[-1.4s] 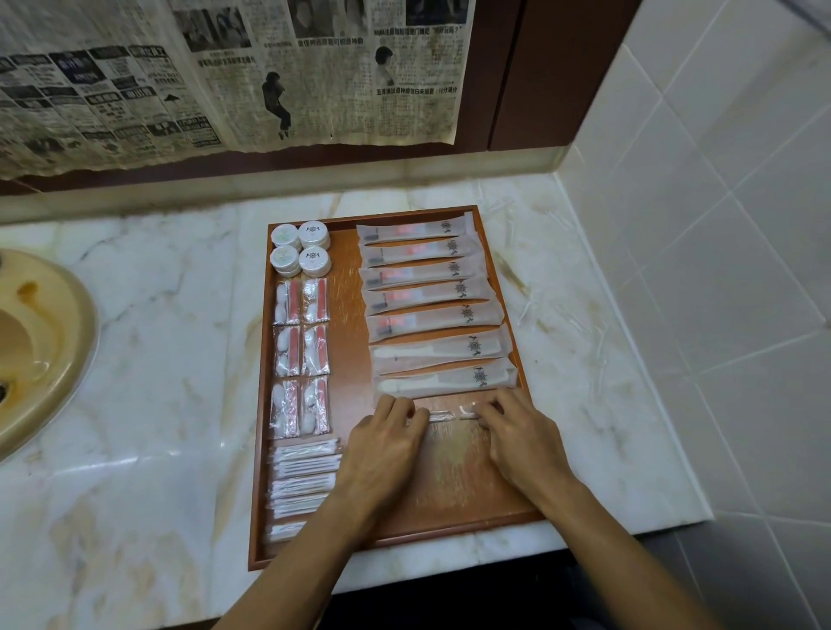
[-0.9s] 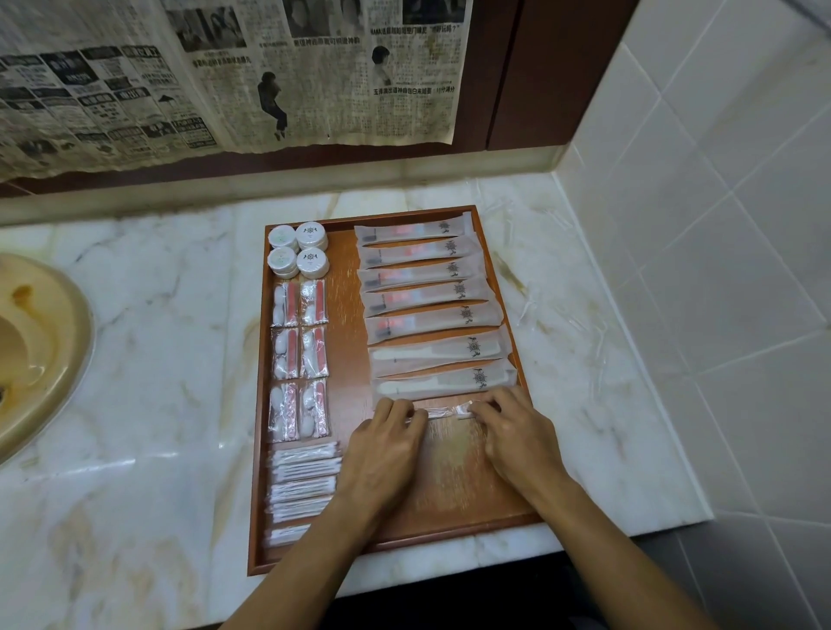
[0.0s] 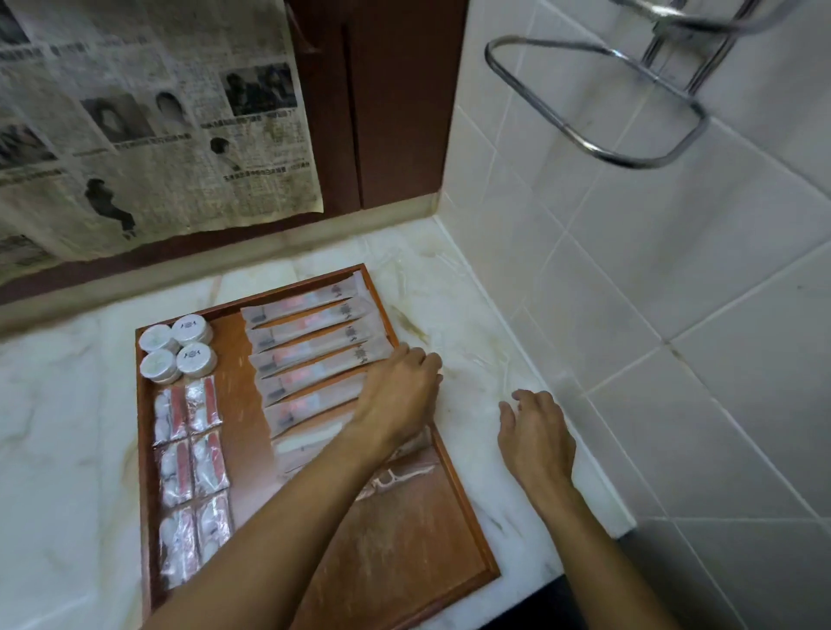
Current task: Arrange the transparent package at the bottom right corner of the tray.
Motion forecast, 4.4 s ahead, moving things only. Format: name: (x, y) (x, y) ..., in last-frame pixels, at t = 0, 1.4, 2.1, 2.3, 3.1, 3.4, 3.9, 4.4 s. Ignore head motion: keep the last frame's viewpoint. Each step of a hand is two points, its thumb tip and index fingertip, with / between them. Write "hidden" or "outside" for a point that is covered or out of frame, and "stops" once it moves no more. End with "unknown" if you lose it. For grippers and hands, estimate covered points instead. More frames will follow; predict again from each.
floss pick in clear wrapper: hidden (383, 355) (350, 522) (357, 531) (370, 513) (371, 512) (359, 518) (359, 518)
floss pick in clear wrapper: hidden (492, 399) (392, 508) (399, 518) (400, 506) (400, 506) (413, 498) (413, 498)
left hand: (432, 375)/(428, 369) (359, 368)/(360, 363) (316, 533)/(321, 526) (327, 528)/(329, 523) (350, 575)/(348, 551) (351, 570)/(349, 549) (366, 509)/(358, 487) (449, 343)/(432, 331)
right hand: (508, 403)/(516, 396) (500, 372)/(494, 370) (410, 498)/(402, 504) (413, 503)/(403, 504) (434, 525)/(418, 518) (435, 524)/(417, 515) (451, 461)/(443, 451) (480, 407)/(480, 400)

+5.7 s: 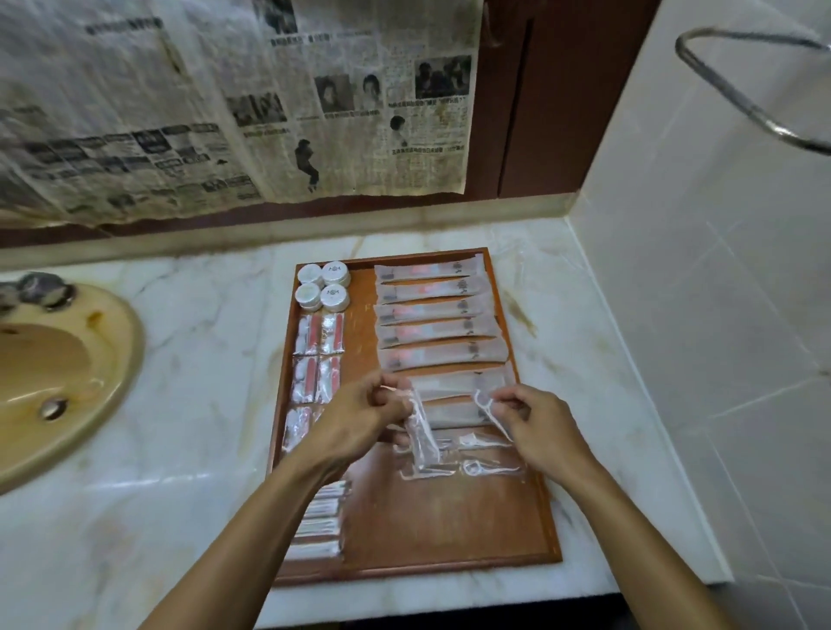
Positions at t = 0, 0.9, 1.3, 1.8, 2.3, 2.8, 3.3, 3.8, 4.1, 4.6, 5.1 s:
floss pick in clear wrapper: (421, 429) (425, 510) (428, 508) (438, 501) (442, 497) (441, 494) (427, 498) stops
floss pick in clear wrapper: (492, 413) (487, 500) (484, 503) (475, 500) (473, 491) (472, 490) (483, 491) stops
floss pick in clear wrapper: hidden hidden hidden hidden hidden hidden hidden hidden (567, 253) (563, 252) (545, 293)
left hand: (410, 409)/(411, 394) (385, 527)/(391, 530) (407, 524)/(394, 532) (424, 514)/(420, 513) (422, 510)/(421, 509) (429, 502)/(421, 505) (455, 384)/(447, 388) (501, 266)/(508, 260) (520, 254)/(523, 255) (523, 255)/(530, 227) (491, 263)/(489, 243)
right hand: (494, 403)/(487, 401) (503, 483)/(490, 483) (503, 497)/(489, 491) (500, 521)/(486, 508) (500, 514)/(486, 500) (500, 510)/(483, 498) (527, 400)/(516, 392) (580, 293)/(575, 281) (584, 276)/(580, 268) (575, 260)/(569, 257) (551, 287)/(544, 260)

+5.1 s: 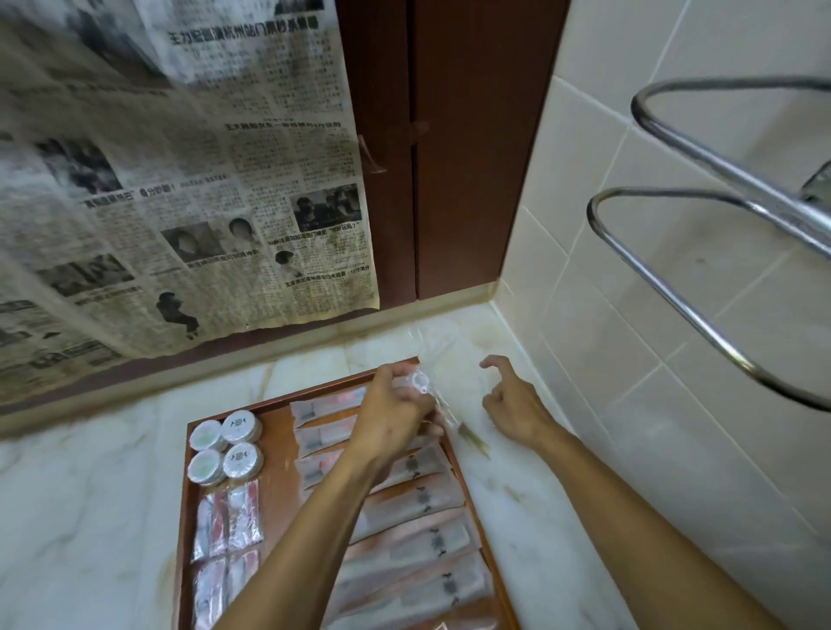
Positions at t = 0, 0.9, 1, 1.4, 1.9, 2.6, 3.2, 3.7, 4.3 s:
floss pick in clear wrapper: (434, 397) outside outside outside outside outside outside outside hidden
floss pick in clear wrapper: (490, 411) (466, 603) outside outside outside outside outside outside outside
left hand: (424, 403)/(417, 375) outside outside outside outside outside outside outside (399, 471)/(391, 462)
right hand: (494, 399)/(481, 368) (473, 578)/(472, 586) (473, 611)/(470, 619) outside outside outside outside outside (487, 468)/(480, 467)

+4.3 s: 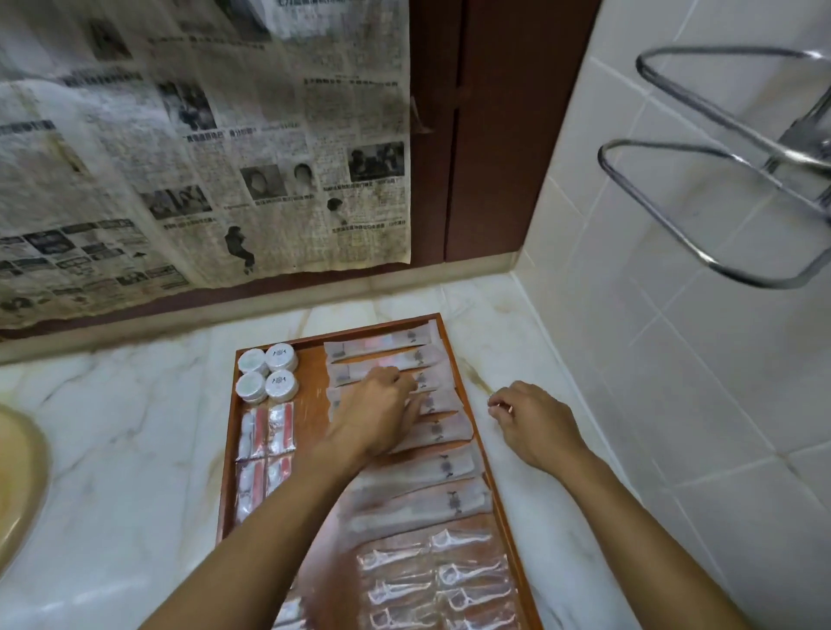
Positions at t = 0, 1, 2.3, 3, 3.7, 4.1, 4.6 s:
floss pick in clear wrapper: hidden hidden (398, 558) outside outside outside outside
floss pick in clear wrapper: hidden hidden (453, 538) outside outside stops
left hand: (419, 392)/(412, 388) (437, 298)/(437, 298) (379, 554)/(384, 546) outside outside outside outside
right hand: (496, 402)/(489, 403) (481, 311)/(477, 297) (464, 525)/(454, 520) outside outside outside outside

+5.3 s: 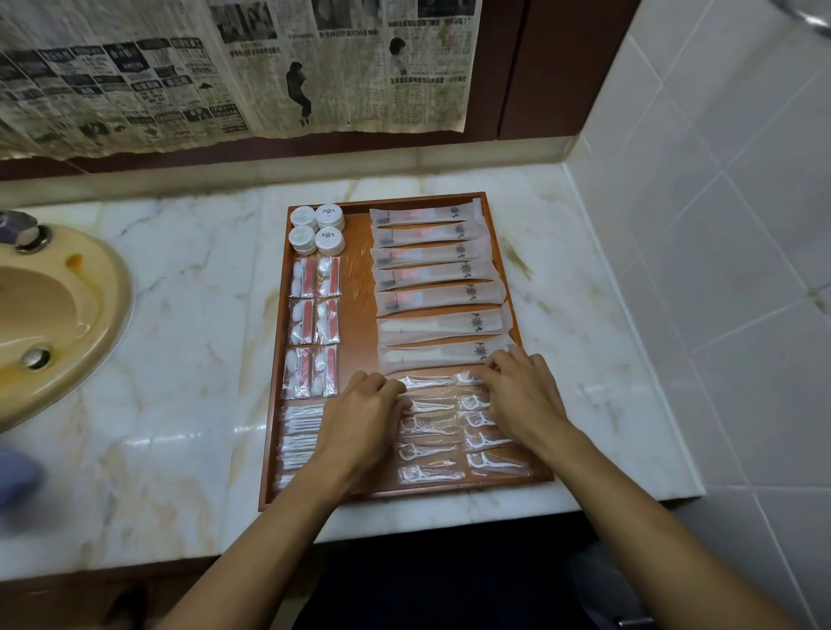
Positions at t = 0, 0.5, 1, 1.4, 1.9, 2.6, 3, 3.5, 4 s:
left hand: (402, 400)/(397, 400) (396, 388)/(390, 389) (380, 304)/(373, 311) (387, 300)/(381, 303) (390, 306)/(386, 306) (389, 303)/(384, 312) (389, 304)/(384, 312) stops
right hand: (495, 399)/(476, 377) (497, 412)/(481, 386) (456, 325)/(445, 317) (404, 285)/(385, 277) (404, 290)/(377, 293) (403, 286)/(382, 300) (414, 285)/(406, 300) (432, 282)/(430, 296) (444, 287)/(441, 288)

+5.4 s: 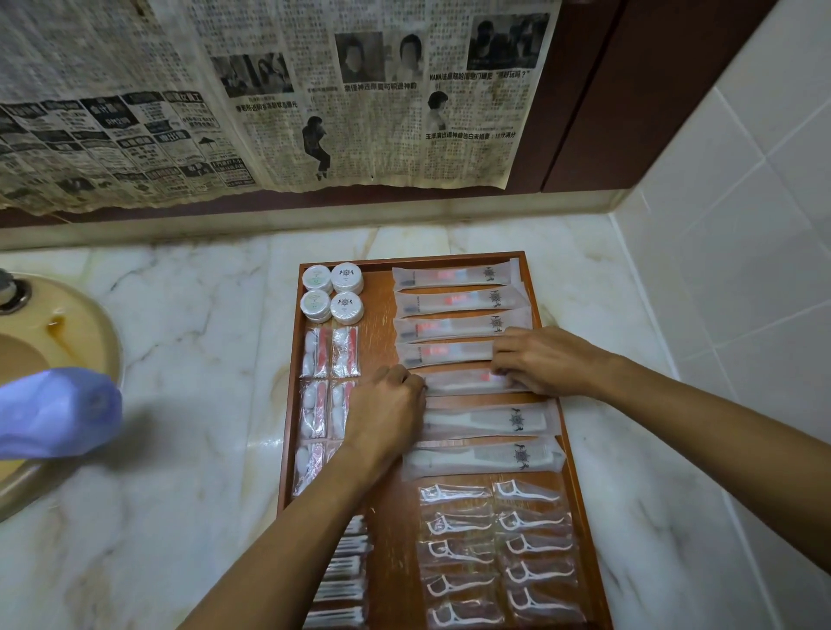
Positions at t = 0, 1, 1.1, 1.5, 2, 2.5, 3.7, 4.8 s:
left hand: (415, 396)/(414, 402) (416, 391)/(415, 400) (416, 393)/(414, 400) (416, 394)/(414, 400) (415, 395)/(414, 399) (419, 395)/(414, 399) (410, 359)/(405, 362) (411, 355)/(404, 358)
right hand: (509, 376)/(499, 370) (490, 382)/(490, 378) (491, 383)/(492, 378) (510, 389)/(505, 377) (519, 383)/(521, 378) (526, 394)/(524, 386) (427, 343)/(408, 350) (480, 351)/(461, 345)

